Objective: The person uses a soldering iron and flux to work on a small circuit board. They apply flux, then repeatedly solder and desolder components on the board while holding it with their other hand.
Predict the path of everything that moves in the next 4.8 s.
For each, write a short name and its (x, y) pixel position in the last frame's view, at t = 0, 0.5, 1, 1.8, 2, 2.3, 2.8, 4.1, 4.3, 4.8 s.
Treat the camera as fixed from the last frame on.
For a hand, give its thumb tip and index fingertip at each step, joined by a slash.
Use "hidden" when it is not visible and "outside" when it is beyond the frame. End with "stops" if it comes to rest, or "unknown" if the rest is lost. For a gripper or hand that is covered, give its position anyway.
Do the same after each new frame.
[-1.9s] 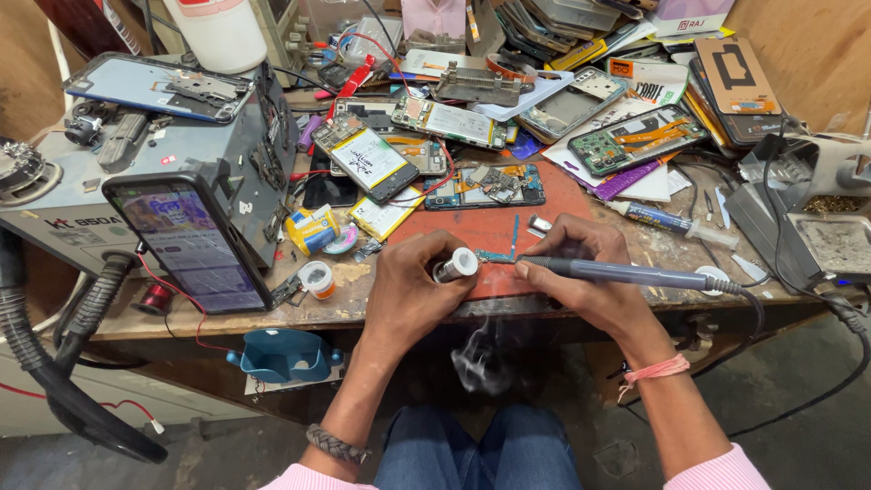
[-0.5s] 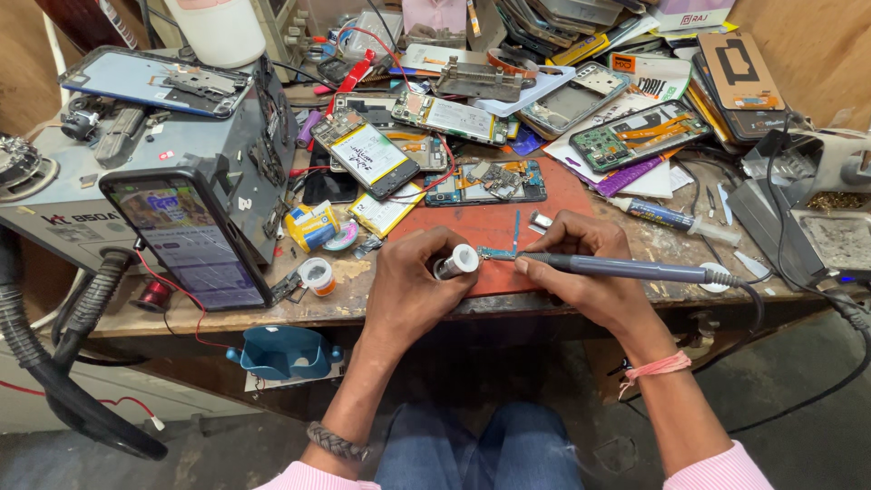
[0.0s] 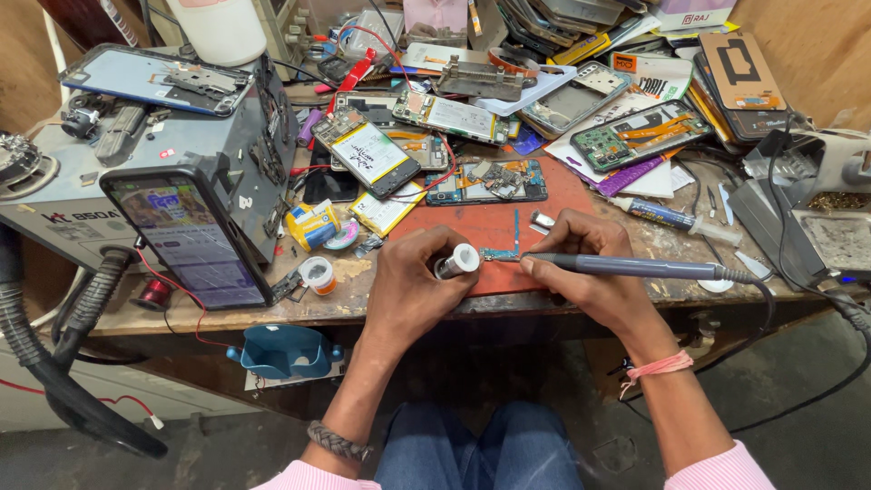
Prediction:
blue-grey soldering iron: (619, 267) (624, 262) (624, 261) (624, 260) (625, 259) (626, 258) (627, 257) (635, 258) (649, 257) (676, 242)
white solder wire spool: (459, 261) (460, 260) (460, 261) (459, 261) (459, 261) (459, 260) (459, 261) (460, 262) (441, 244) (424, 223)
left hand: (474, 262)/(461, 251) (474, 262)/(461, 251) (474, 263)/(462, 252) (474, 263)/(461, 252) (473, 263)/(460, 252) (474, 263)/(461, 251) (474, 263)/(461, 252) (475, 264)/(462, 253) (462, 244)/(448, 237) (450, 219)/(430, 218)
right hand: (526, 264)/(541, 261) (527, 259)/(546, 259) (527, 257)/(546, 260) (530, 255)/(548, 260) (530, 255)/(549, 260) (532, 254)/(550, 259) (534, 253)/(551, 259) (540, 248)/(556, 252) (556, 230)/(577, 230) (602, 196)/(610, 227)

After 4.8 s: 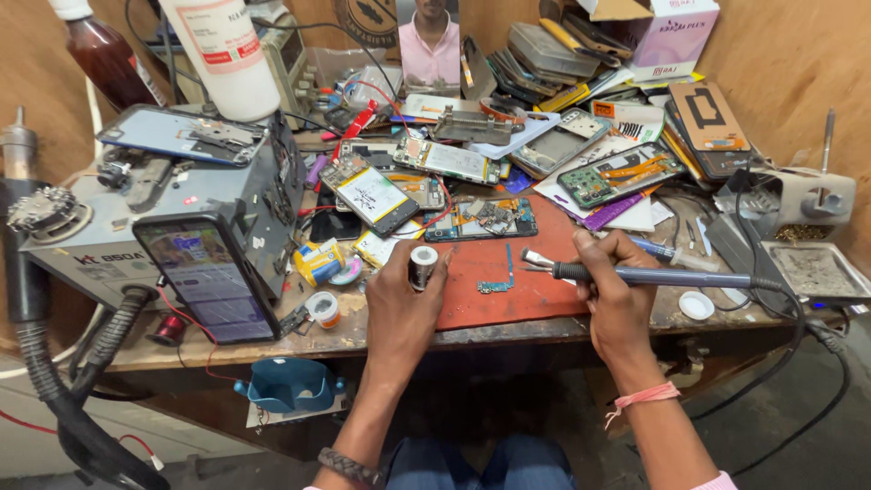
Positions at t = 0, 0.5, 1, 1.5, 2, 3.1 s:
blue-grey soldering iron: (649, 276) (812, 359) (841, 293) (816, 285) (808, 287) (839, 273)
left hand: (445, 260)/(427, 259) (439, 268)/(423, 261) stops
right hand: (582, 237)/(591, 264) (757, 293)/(760, 280) (793, 259)/(811, 266) (788, 257)/(794, 260) (788, 264)/(791, 272) (816, 248)/(809, 274)

